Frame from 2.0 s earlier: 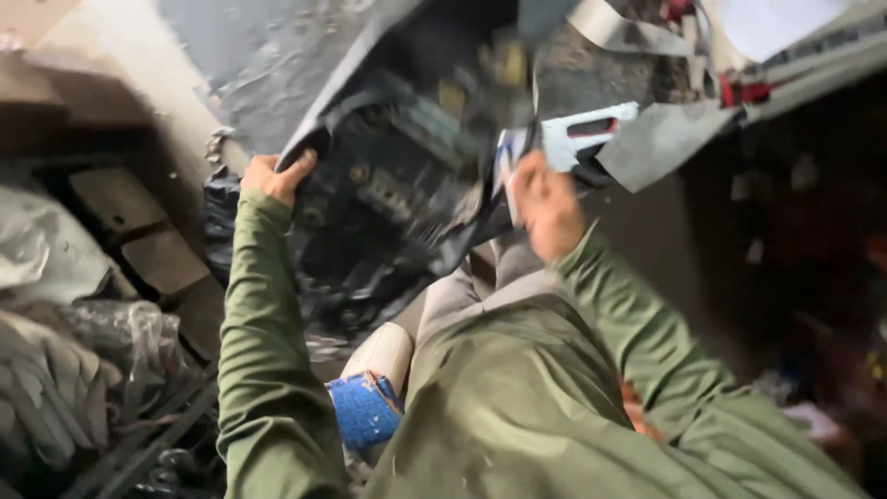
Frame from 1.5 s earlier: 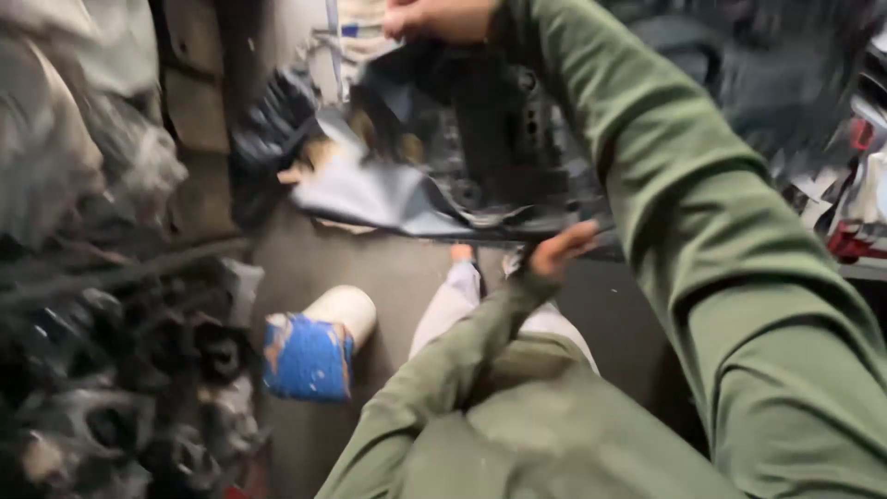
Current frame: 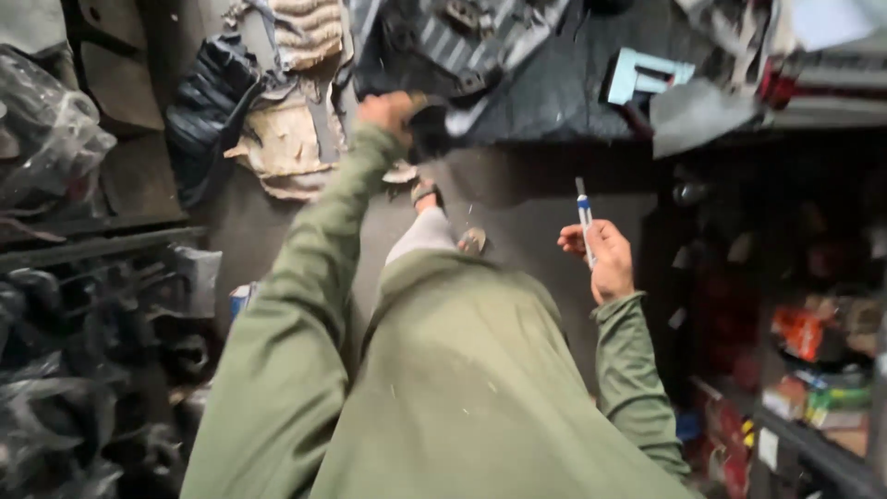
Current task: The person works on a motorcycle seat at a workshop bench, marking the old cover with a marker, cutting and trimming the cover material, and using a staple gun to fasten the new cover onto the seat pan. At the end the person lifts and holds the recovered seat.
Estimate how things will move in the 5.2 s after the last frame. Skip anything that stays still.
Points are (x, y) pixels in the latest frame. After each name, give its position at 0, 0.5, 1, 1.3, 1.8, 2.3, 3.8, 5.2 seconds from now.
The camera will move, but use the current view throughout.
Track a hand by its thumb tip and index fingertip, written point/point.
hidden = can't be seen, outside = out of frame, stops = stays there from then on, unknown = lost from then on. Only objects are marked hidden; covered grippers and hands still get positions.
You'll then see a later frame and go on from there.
black motorcycle seat: (464, 44) outside (482, 45) (472, 58) (476, 69) (470, 73) (466, 69) (454, 62)
white and blue cutter knife: (585, 222) (524, 216) (486, 156) (452, 138) (448, 135) (451, 137) (456, 127) (448, 150)
left hand: (404, 129)/(402, 121) (391, 96)/(397, 89) (452, 124)/(451, 114) (434, 137)/(440, 129) (428, 162)/(444, 157) (449, 150)/(451, 149) (457, 135)/(460, 135) (456, 127)/(455, 112)
right hand: (592, 224)/(578, 230) (532, 232)/(525, 226) (484, 173)/(487, 186) (451, 152)/(460, 143) (448, 144)/(455, 133) (451, 147)/(458, 135) (454, 143)/(460, 130) (452, 154)/(457, 145)

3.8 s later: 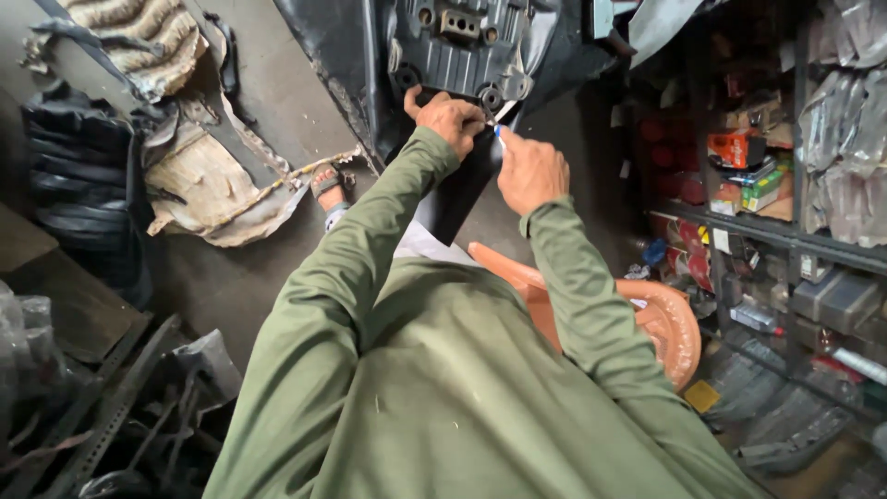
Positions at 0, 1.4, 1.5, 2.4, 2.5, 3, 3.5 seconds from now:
black motorcycle seat: (457, 42) (450, 45) (458, 39) (452, 24) (452, 20) (457, 25) (464, 26)
white and blue cutter knife: (498, 132) (489, 155) (491, 151) (496, 155) (495, 155) (500, 155) (491, 148)
offcut of black seat cover: hidden hidden hidden (409, 153) (407, 150) (420, 133) (433, 117)
left hand: (475, 125)/(478, 124) (483, 124)/(470, 104) (475, 146)/(455, 110) (459, 133)/(459, 114) (459, 129)/(457, 111) (470, 115)/(470, 100) (489, 97)/(488, 80)
right hand: (505, 153)/(500, 133) (498, 161)/(493, 144) (502, 161)/(496, 143) (505, 163)/(496, 149) (505, 167)/(496, 154) (504, 168)/(500, 149) (495, 177)/(493, 149)

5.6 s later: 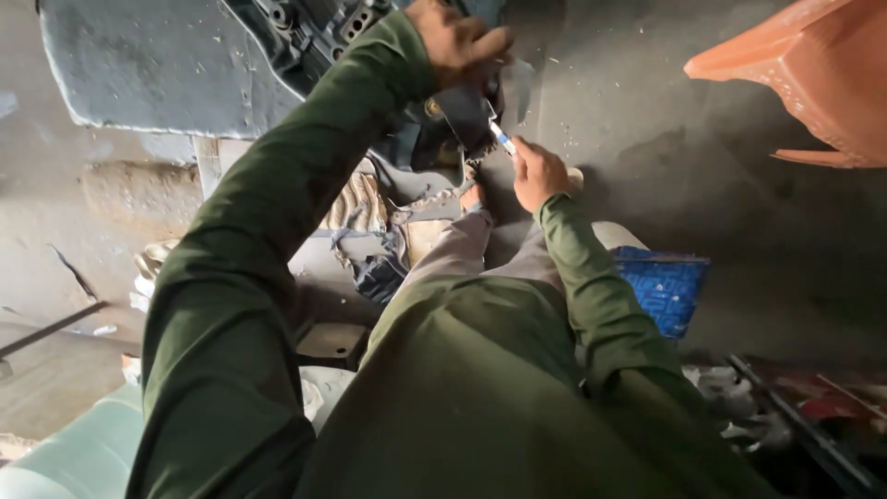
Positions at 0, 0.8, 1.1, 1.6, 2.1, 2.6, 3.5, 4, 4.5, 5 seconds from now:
black motorcycle seat: (346, 49) (346, 49) (346, 49) (346, 49) (346, 49) (398, 248) (375, 182) (341, 200) (344, 204) (362, 209)
white and blue cutter knife: (500, 136) (499, 151) (525, 177) (579, 186) (573, 152) hidden hidden hidden hidden hidden
offcut of black seat cover: (478, 97) (500, 9) (452, 104) (406, 195) stops
left hand: (492, 59)/(500, 29) (546, 16)/outside unknown
right hand: (518, 153)/(515, 137) (513, 164)/(509, 152) (533, 183)/(528, 185) (580, 210)/(586, 172) (570, 175)/(573, 146) (428, 202)/(419, 157) (425, 104)/(456, 103) (340, 178)/(307, 148) (297, 176)/(252, 158) (263, 175)/(254, 155)

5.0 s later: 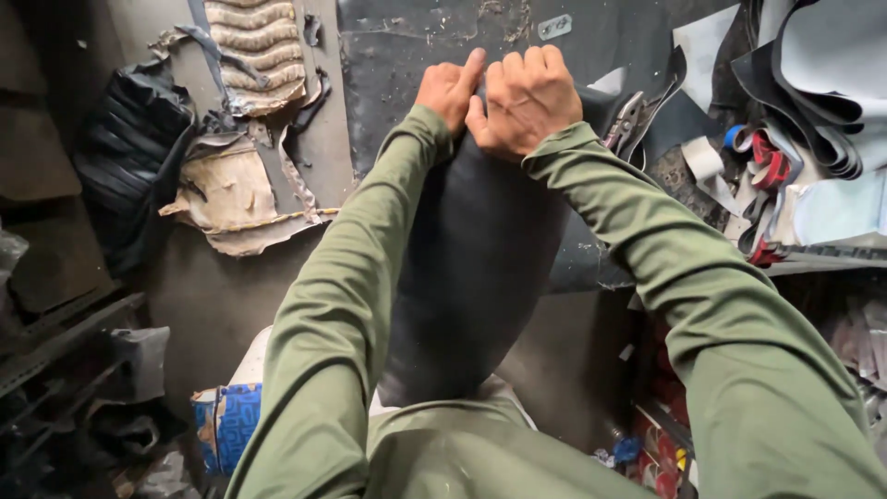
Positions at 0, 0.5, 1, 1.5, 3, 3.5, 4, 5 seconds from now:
black motorcycle seat: (478, 236) (477, 246) (468, 244) (533, 292) (604, 250) (535, 240) (556, 230) (588, 228)
metal staple gun: hidden hidden hidden hidden (724, 252) (713, 233) (713, 233) (708, 240)
left hand: (481, 65)/(472, 88) (503, 150)/(478, 86) (503, 134)/(487, 76) (664, 392)/(650, 329) (627, 287)/(644, 275) (646, 299)/(643, 259) (640, 293)/(661, 263) (634, 293)/(635, 261)
right hand: (475, 105)/(505, 87) (468, 115)/(488, 100) (467, 75)/(492, 84) (652, 150)/(676, 146) (676, 282)/(699, 258) (625, 258)/(634, 277) (618, 249)/(621, 269) (672, 267)/(697, 235)

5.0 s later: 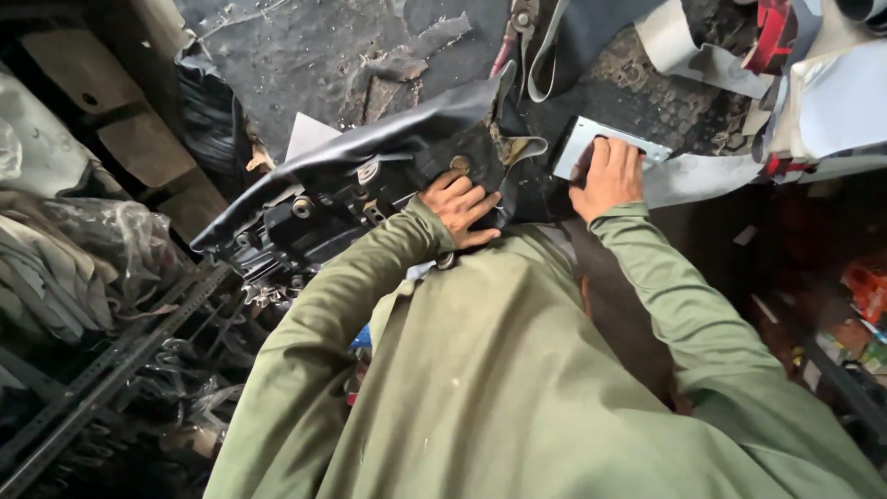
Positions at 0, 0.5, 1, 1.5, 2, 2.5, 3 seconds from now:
black motorcycle seat: (367, 187) (364, 185) (361, 182) (354, 184) (347, 185) (320, 206) (320, 206)
metal staple gun: (610, 152) (552, 181) (540, 190) (541, 187) (537, 206) (575, 232) (528, 283)
left hand: (494, 235)/(495, 197) (499, 240)/(500, 196) (491, 227)/(490, 208) (481, 223)/(488, 214) (479, 225)/(481, 216) (478, 202)/(477, 178) (525, 268)/(541, 275)
right hand: (570, 190)/(596, 148) (564, 203)/(560, 196) (554, 218)/(546, 189) (551, 211)/(559, 200) (547, 232)/(554, 218) (577, 269)/(577, 231) (578, 295)/(609, 262)

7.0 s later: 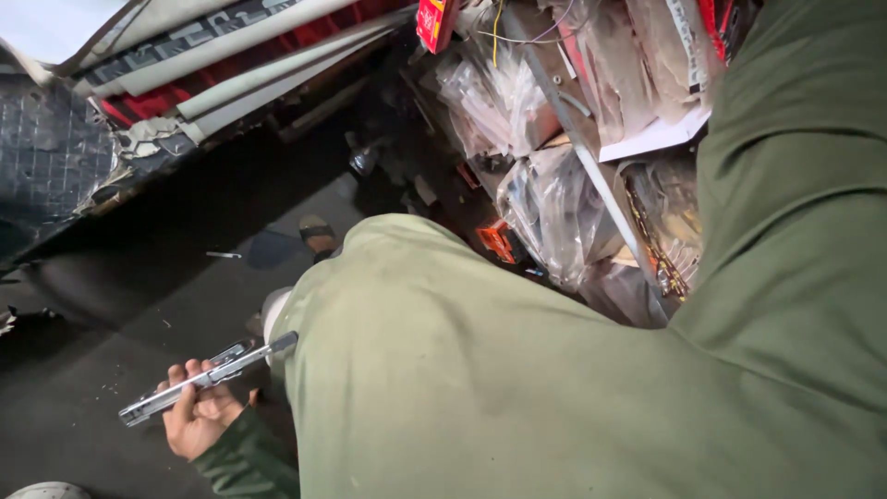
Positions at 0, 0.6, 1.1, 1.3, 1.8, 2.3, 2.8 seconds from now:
metal staple gun: (201, 381) (238, 370) (233, 376) (205, 381) (96, 417) (151, 432) (168, 405)
strip of staples: hidden hidden hidden (270, 333) (62, 484) hidden hidden
left hand: (188, 389)/(174, 383) (231, 380)/(211, 366) (224, 382)/(186, 373) (204, 388)/(158, 371) (148, 416)/(93, 399) (127, 447)/(144, 416) (147, 423)/(175, 406)

